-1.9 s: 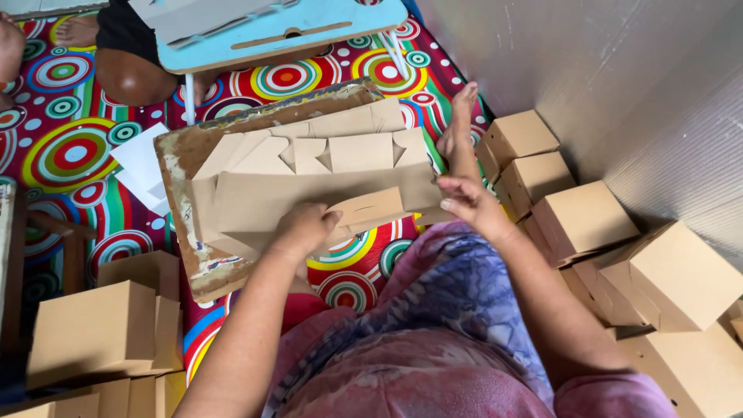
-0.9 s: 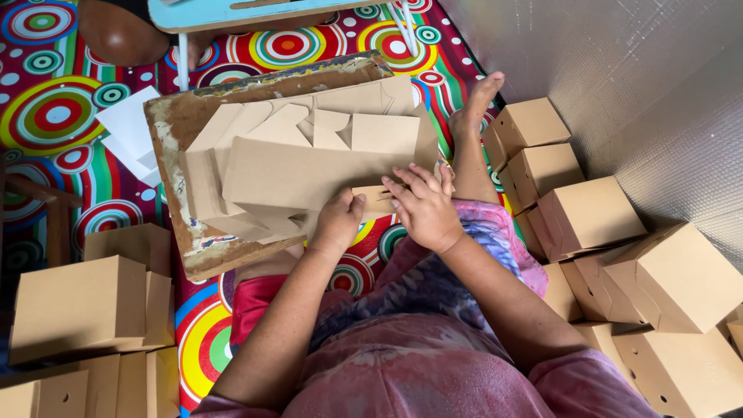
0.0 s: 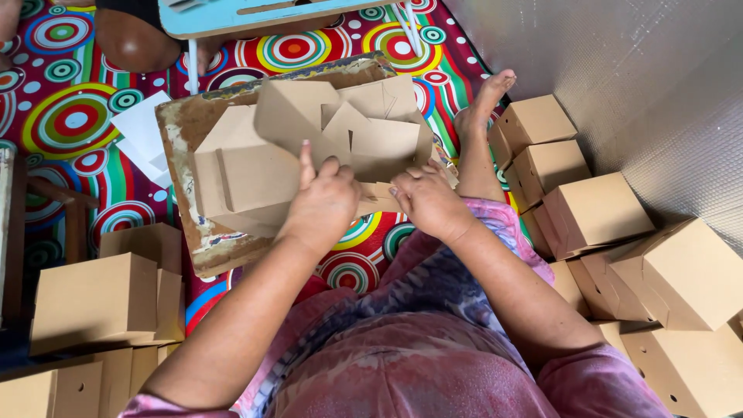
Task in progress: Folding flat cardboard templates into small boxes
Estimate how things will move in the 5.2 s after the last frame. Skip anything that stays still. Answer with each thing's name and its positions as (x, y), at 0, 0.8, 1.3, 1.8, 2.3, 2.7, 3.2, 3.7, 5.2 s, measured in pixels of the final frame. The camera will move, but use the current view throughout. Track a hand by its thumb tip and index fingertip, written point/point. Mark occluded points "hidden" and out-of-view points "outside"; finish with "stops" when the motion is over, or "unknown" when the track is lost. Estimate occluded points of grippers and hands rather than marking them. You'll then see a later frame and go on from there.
brown cardboard box template: (345, 151) (368, 141) (370, 144) (354, 137) (401, 128) (373, 145) (357, 147) (361, 146) (364, 145)
left hand: (348, 195)/(349, 193) (384, 194)/(381, 180) (364, 189)/(320, 170) (345, 178)/(310, 151) (344, 125)/(337, 92) (367, 229)/(354, 190) (322, 217)/(313, 198) (326, 203)/(315, 205) (335, 211)/(337, 198)
right hand: (394, 192)/(400, 191) (387, 200)/(393, 192) (382, 207)/(381, 175) (415, 204)/(408, 179) (411, 213)/(413, 210) (401, 236)/(392, 229) (384, 190)/(384, 165) (401, 181)/(401, 183) (383, 196)/(393, 192)

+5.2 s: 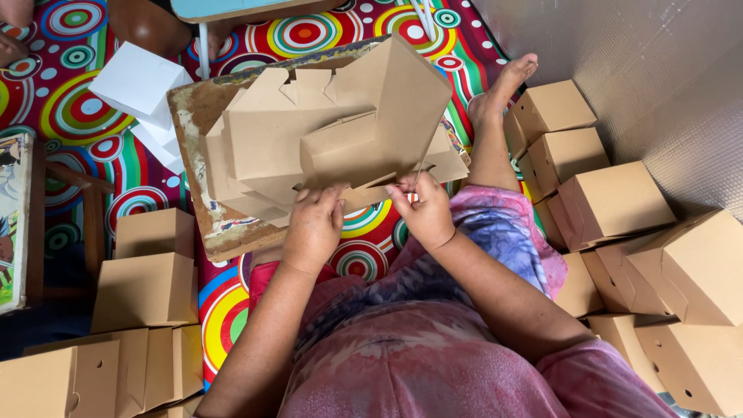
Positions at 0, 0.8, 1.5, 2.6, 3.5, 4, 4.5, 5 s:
left hand: (341, 200)/(344, 188) (343, 205)/(352, 184) (342, 208)/(354, 187) (350, 212)/(357, 199) (351, 207)/(353, 199) (353, 204)/(358, 192) (354, 207)/(360, 198) (333, 200)/(329, 200)
right hand: (390, 186)/(400, 181) (389, 189)/(393, 188) (389, 190)/(395, 187) (390, 189)/(385, 186) (397, 185)/(387, 175) (392, 190)/(381, 185) (389, 187)/(376, 176) (385, 189)/(389, 183)

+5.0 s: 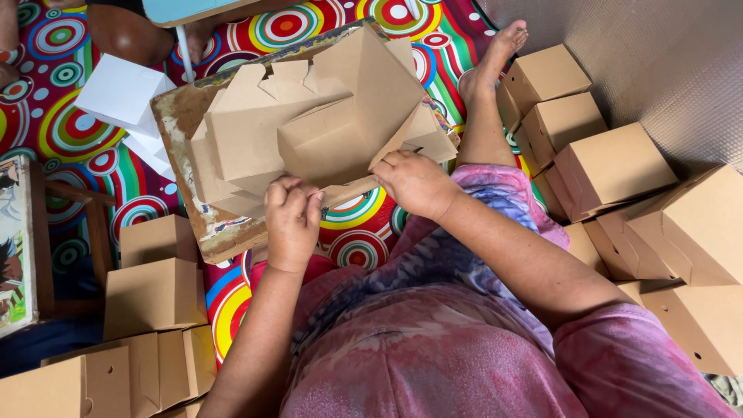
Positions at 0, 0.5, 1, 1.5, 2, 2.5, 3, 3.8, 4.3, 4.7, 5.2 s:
brown cardboard box template: (351, 125) (351, 127) (356, 121) (361, 120) (368, 116) (363, 112) (366, 110) (363, 112) (359, 113) (357, 114) (346, 117)
left hand: (320, 194)/(315, 194) (317, 188)/(315, 184) (337, 184)/(338, 173) (343, 184)/(343, 178) (353, 184)/(348, 183) (348, 180)/(346, 172) (354, 179)/(349, 167) (350, 178)/(344, 172) (361, 177)/(348, 159) (327, 152)/(275, 134) (336, 159)/(322, 141)
right hand: (372, 178)/(376, 172) (372, 178)/(372, 176) (375, 174)/(369, 164) (381, 180)/(385, 182) (389, 176)/(382, 175) (376, 167)/(360, 155) (385, 168)/(370, 156) (385, 168)/(379, 159) (381, 172)/(361, 148) (396, 209)/(386, 199) (366, 133)/(366, 110)

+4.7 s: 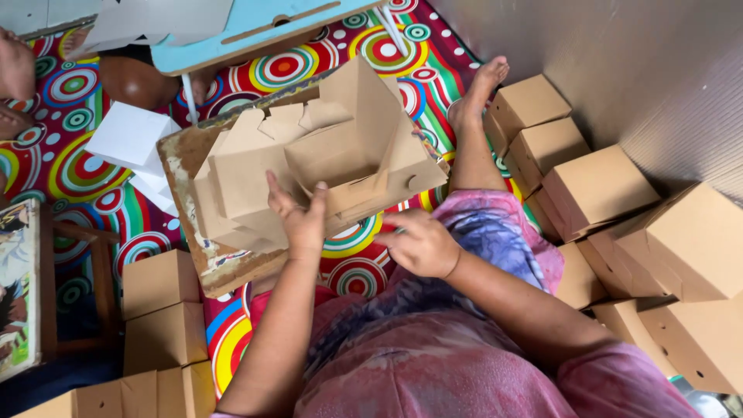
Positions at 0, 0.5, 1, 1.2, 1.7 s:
brown cardboard box template: (348, 151) (338, 155) (331, 155) (328, 151) (328, 146)
left hand: (321, 187)/(271, 172) (330, 193)/(316, 177) (337, 185)/(331, 188) (340, 182)/(334, 188) (316, 177)/(289, 161)
right hand: (387, 239)/(378, 230) (356, 170)/(355, 149) (334, 177)/(341, 168) (340, 180)/(339, 173) (335, 194)/(330, 178)

